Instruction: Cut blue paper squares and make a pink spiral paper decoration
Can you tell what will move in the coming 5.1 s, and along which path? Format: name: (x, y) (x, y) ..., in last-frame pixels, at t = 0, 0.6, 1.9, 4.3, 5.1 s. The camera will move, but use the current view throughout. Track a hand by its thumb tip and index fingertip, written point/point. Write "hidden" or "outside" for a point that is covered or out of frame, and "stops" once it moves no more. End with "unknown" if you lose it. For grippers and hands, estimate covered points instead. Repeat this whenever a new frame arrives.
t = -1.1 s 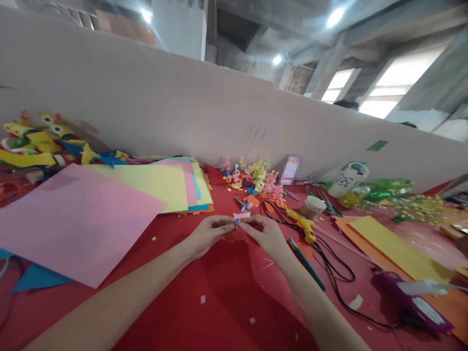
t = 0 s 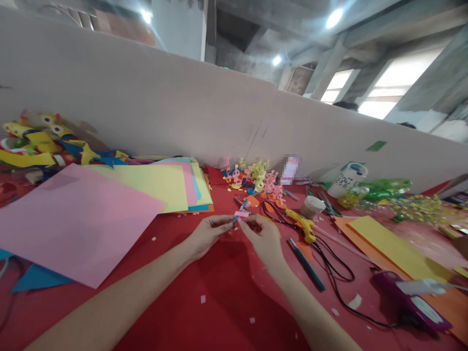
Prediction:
pink paper spiral on blue stem with orange base: (239, 216) (238, 216) (228, 213) stops
yellow hot glue gun: (302, 224) (302, 224) (306, 216) hidden (257, 215)
left hand: (235, 226)/(237, 219) (234, 225)/(236, 218) (225, 216)/(225, 210) stops
right hand: (241, 222)/(240, 224) (239, 221)/(239, 222) (304, 227)/(307, 234) unknown

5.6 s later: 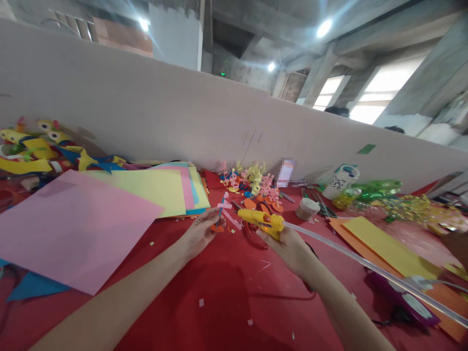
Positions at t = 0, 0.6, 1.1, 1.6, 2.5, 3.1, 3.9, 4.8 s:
pink paper spiral on blue stem with orange base: (223, 212) (223, 213) (226, 216) (227, 219) (221, 239) (244, 232) (238, 222) (236, 221)
yellow hot glue gun: (264, 221) (297, 221) (292, 224) stops
left hand: (220, 217)/(219, 210) (222, 218)/(220, 214) (225, 225)/(224, 218) (227, 224)/(226, 220) (235, 241)/(235, 233) (240, 242)/(239, 238) (236, 235)/(236, 231) (236, 235)/(232, 224)
right hand: (257, 231)/(252, 228) (291, 221)/(297, 233) (288, 220)/(295, 233) (258, 231)/(252, 226) (227, 235)/(230, 237) (232, 225)/(231, 216) (235, 228)/(234, 227) (240, 227)/(248, 228)

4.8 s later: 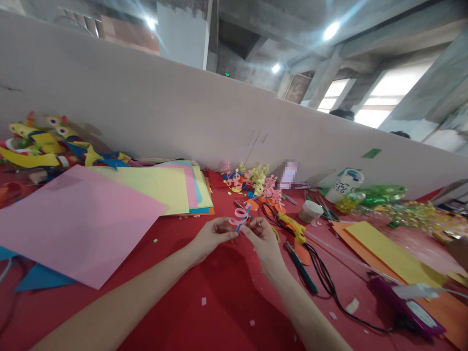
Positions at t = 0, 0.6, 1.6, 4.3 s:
left hand: (240, 235)/(236, 224) (239, 234)/(232, 221) (243, 240)/(237, 229) (234, 226)/(231, 221)

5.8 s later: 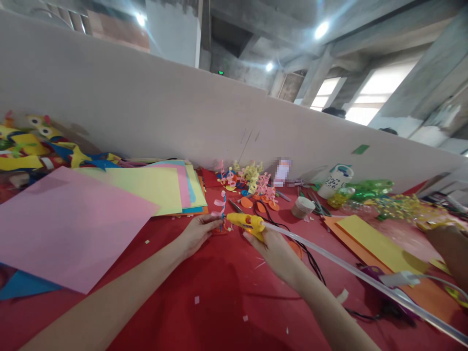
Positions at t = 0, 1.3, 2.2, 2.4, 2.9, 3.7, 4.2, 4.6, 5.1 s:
pink paper spiral on blue stem with orange base: (222, 213) (226, 214) (227, 234) (242, 242) (245, 239) (240, 221) (237, 217) stops
yellow hot glue gun: (249, 223) hidden (294, 227) stops
left hand: (224, 223)/(224, 218) (225, 223)/(222, 219) (229, 244)/(232, 231) (231, 247)/(233, 228) (235, 242)/(236, 227) (233, 234)/(230, 225) (231, 228)/(226, 221) (232, 231)/(224, 224) (232, 232)/(223, 220)

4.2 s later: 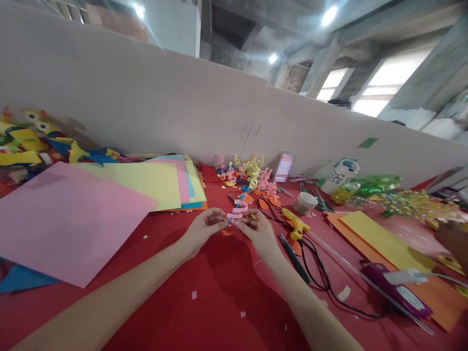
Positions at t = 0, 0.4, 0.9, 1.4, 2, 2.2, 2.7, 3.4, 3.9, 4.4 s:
pink paper spiral on blue stem with orange base: (236, 213) (235, 210) (236, 211) (238, 213) (237, 213) (235, 213) (237, 212) (233, 213) (227, 211) (220, 203)
left hand: (229, 224)/(225, 217) (230, 227)/(223, 220) (230, 228)/(222, 215) (229, 229)/(224, 216) (230, 228)/(224, 214) (229, 228)/(224, 216) (231, 230)/(229, 218) (232, 232)/(231, 227) (233, 228)/(228, 222) (225, 218)/(221, 213)
right hand: (236, 222)/(243, 217) (234, 222)/(241, 218) (234, 224)/(239, 219) (235, 225)/(242, 217) (235, 225)/(241, 218) (234, 227)/(239, 218) (236, 225)/(244, 217) (235, 227)/(241, 218) (242, 218)/(244, 214) (291, 229)/(305, 240)

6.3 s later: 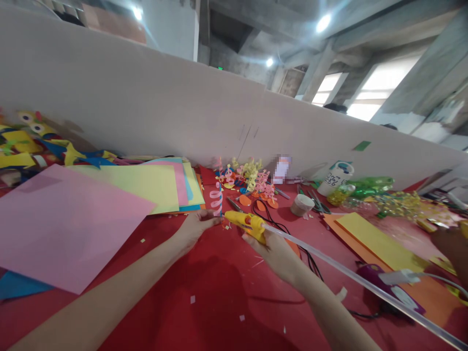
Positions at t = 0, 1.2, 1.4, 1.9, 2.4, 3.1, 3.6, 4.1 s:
pink paper spiral on blue stem with orange base: (218, 203) (215, 203) (215, 203) (216, 202) (215, 203) (226, 211) stops
yellow hot glue gun: (248, 223) (246, 224) (252, 219) (298, 208) (295, 216) (291, 227) stops
left hand: (226, 220)/(222, 216) (225, 220)/(223, 216) (224, 219)/(222, 216) (223, 218)/(221, 214) (222, 218)/(213, 208) (231, 231)/(220, 214) stops
right hand: (244, 236)/(240, 229) (243, 235)/(242, 232) (248, 230)/(244, 226) (290, 213)/(286, 217) unknown

